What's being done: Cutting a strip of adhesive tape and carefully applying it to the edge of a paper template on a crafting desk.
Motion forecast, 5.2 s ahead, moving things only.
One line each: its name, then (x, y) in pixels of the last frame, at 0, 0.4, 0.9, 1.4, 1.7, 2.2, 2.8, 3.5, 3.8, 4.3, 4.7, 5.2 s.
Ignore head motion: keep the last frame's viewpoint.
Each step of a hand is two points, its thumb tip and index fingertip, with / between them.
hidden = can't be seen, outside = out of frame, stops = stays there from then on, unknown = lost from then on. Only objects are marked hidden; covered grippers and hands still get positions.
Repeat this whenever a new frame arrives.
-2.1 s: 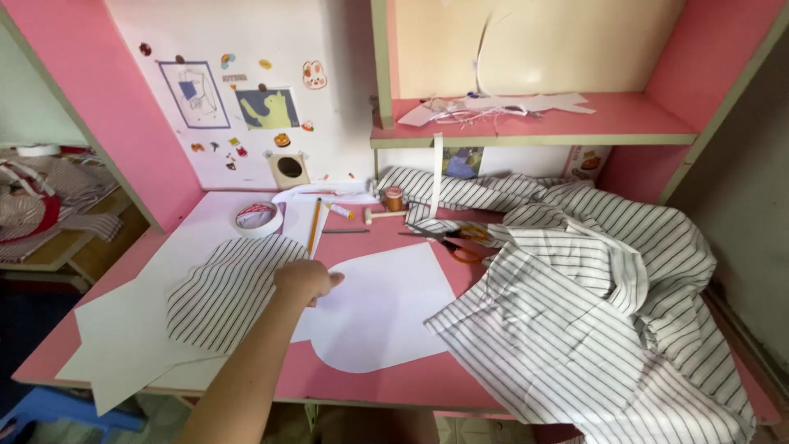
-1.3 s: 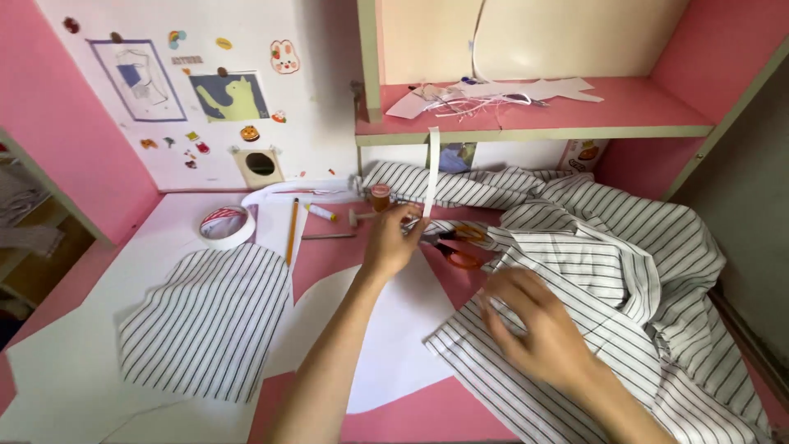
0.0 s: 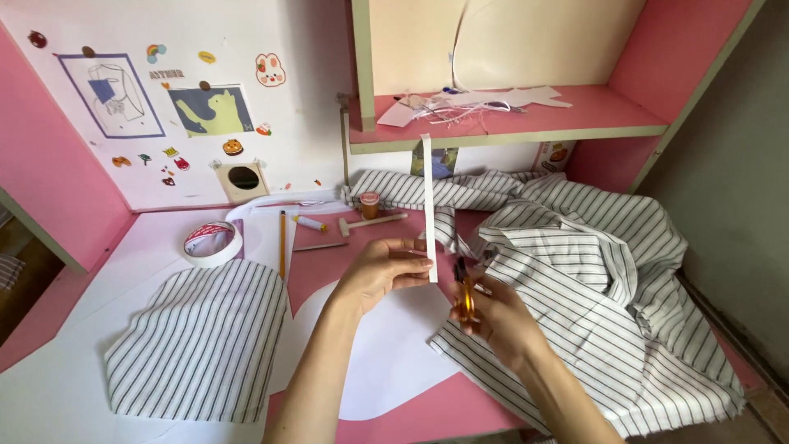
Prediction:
orange-handled scissors: (462, 277) (471, 314) (526, 247) (472, 319) (457, 322) (453, 320) (447, 316) (450, 320) stops
left hand: (431, 268)/(432, 253) (440, 274)/(436, 238) (423, 265)/(415, 218) (434, 273)/(416, 233) (436, 274)/(410, 237) stops
right hand: (457, 288)/(458, 287) (491, 312)/(466, 323) (554, 226)/(502, 240) (456, 313)/(458, 312) (440, 322)/(435, 318) (437, 320)/(431, 313) (432, 321)/(428, 308) (435, 324)/(428, 309) (432, 323)/(428, 307) (427, 327)/(430, 311) (428, 327)/(434, 312) (427, 330)/(434, 316)

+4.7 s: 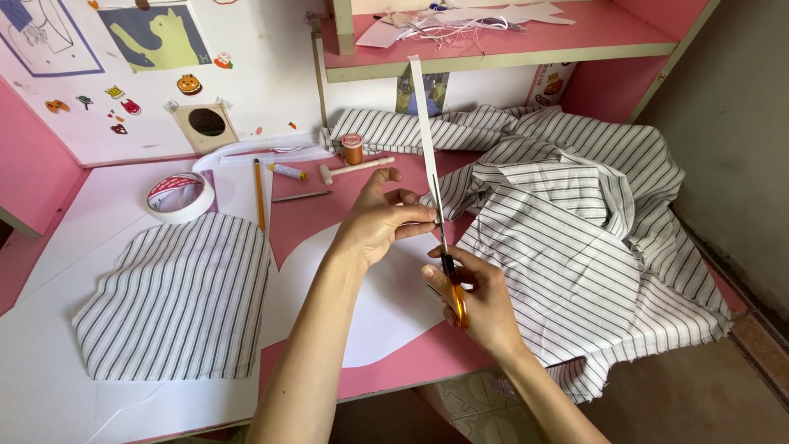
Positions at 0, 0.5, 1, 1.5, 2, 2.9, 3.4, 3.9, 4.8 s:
orange-handled scissors: (449, 264) (449, 264) (488, 292) (466, 262) (462, 250) (447, 217) (445, 218) (446, 217) (451, 189)
right hand: (425, 270)/(431, 254) (424, 273)/(430, 259) (469, 288)/(460, 297) (454, 268)/(442, 268) (445, 253)/(436, 251) (424, 215)/(426, 240) (424, 222)/(427, 236) (426, 219)/(431, 242) (431, 184)/(433, 220)

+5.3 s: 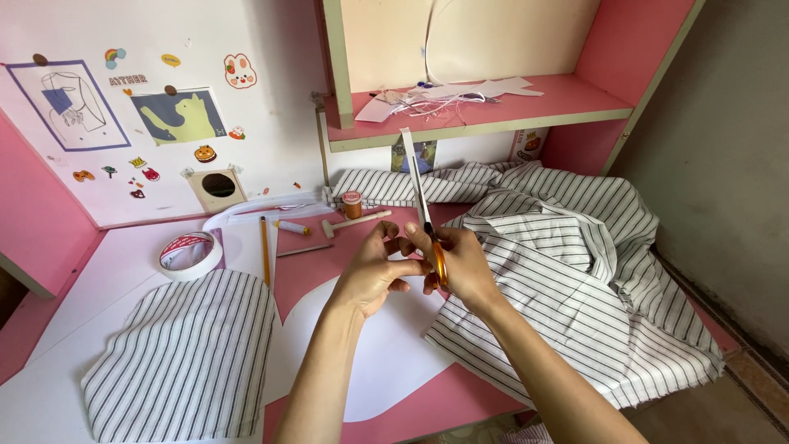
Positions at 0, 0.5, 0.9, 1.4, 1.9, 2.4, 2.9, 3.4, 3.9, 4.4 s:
orange-handled scissors: (430, 232) (427, 228) (428, 229) (433, 227) (434, 216) (425, 200) (425, 201) (436, 205) (469, 201) (471, 178)
white adhesive tape strip: (417, 197) (415, 195) (416, 196) (419, 198) (418, 197) (416, 192) (416, 194) (418, 196) (424, 150) (445, 86)
left hand: (433, 265)/(397, 237) (433, 266)/(398, 235) (432, 265)/(396, 236) (432, 267)/(395, 237) (433, 267)/(396, 238) (430, 267)/(396, 235) (430, 268)/(397, 235) (429, 266)/(397, 234) (424, 190)/(381, 153) (453, 49)/outside
right hand: (407, 223)/(420, 259) (397, 221)/(416, 254) (402, 228)/(414, 251) (406, 217)/(415, 248) (413, 209)/(421, 245) (405, 196)/(413, 227) (402, 202)/(414, 225) (414, 196)/(421, 235) (464, 176)/(453, 231) (465, 150)/(451, 203)

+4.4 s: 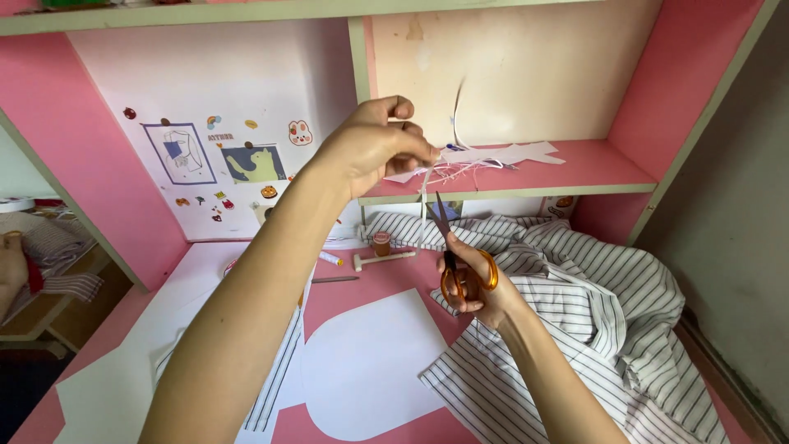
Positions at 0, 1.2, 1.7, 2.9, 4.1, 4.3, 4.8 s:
orange-handled scissors: (454, 252) (446, 226) (447, 230) (447, 220) (449, 249) (467, 289) (436, 318)
white adhesive tape strip: (425, 185) (451, 159) (469, 167) (481, 179) (442, 167) (349, 205) (335, 266)
left hand: (433, 159)/(404, 118) (486, 119)/(457, 82) (518, 141)/(492, 100) (527, 171)/(512, 127) (483, 125)/(458, 76) (392, 162)/(372, 116) (353, 210)/(338, 198)
right hand: (449, 229)/(437, 269) (460, 198)/(431, 230) (464, 199)/(435, 229) (460, 189)/(434, 219) (459, 230)/(442, 272) (439, 292)/(455, 296) (422, 311)/(413, 298)

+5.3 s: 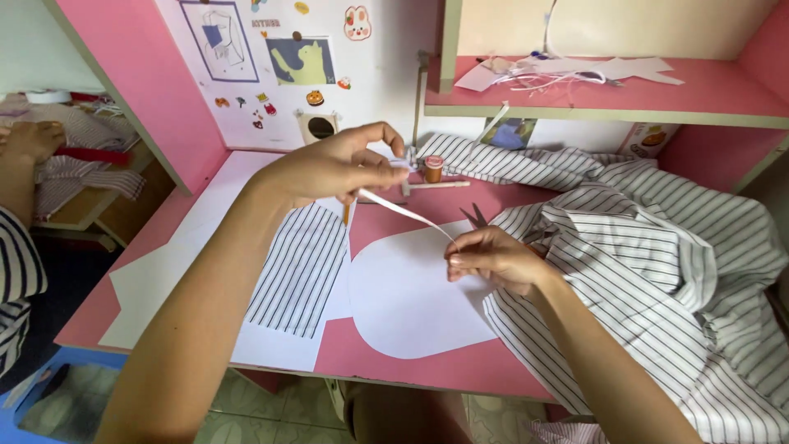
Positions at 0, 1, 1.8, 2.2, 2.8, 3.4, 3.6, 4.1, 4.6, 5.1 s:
white adhesive tape strip: (404, 212) (459, 320) (445, 324) (449, 347) (445, 357) stops
left hand: (408, 176)/(401, 158) (419, 317)/(421, 307) (390, 337)/(395, 321) (382, 351)/(385, 340) (380, 364)/(384, 349) (382, 367)/(380, 355) (380, 367)/(377, 356) (380, 367)/(376, 357) (382, 370)/(375, 359) (382, 374)/(377, 363)
right hand: (453, 260)/(441, 257) (512, 318)/(507, 317) (507, 325)/(508, 319) (513, 344)/(508, 343) (512, 348)/(507, 347) (514, 351)/(504, 345) (514, 353)/(503, 345) (514, 358)/(506, 351) (518, 352)/(508, 341) (527, 355)/(510, 347)

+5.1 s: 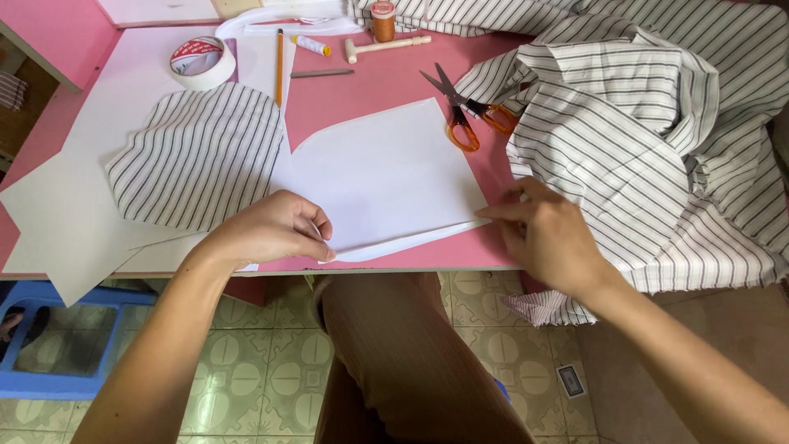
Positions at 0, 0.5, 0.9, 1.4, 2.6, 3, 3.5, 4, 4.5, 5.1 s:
white adhesive tape strip: (404, 241) (403, 244) (398, 248) (385, 252) (411, 257) (453, 255) (455, 250) (394, 250) (387, 253) (377, 253)
left hand: (333, 260)/(328, 250) (333, 261)/(319, 251) (329, 262)/(308, 245) (324, 262)/(298, 240) (383, 279)/(336, 245) (458, 310)/(410, 266) (477, 331)/(433, 314) (336, 266)/(290, 250) (326, 268)/(296, 249) (328, 266)/(294, 240)
right hand: (500, 222)/(481, 216) (478, 254)/(471, 219) (471, 267)/(462, 224) (437, 307)/(429, 231) (441, 266)/(455, 211) (457, 271)/(460, 224) (451, 276)/(454, 222) (449, 266)/(443, 218) (443, 265)/(436, 229) (430, 270)/(421, 236)

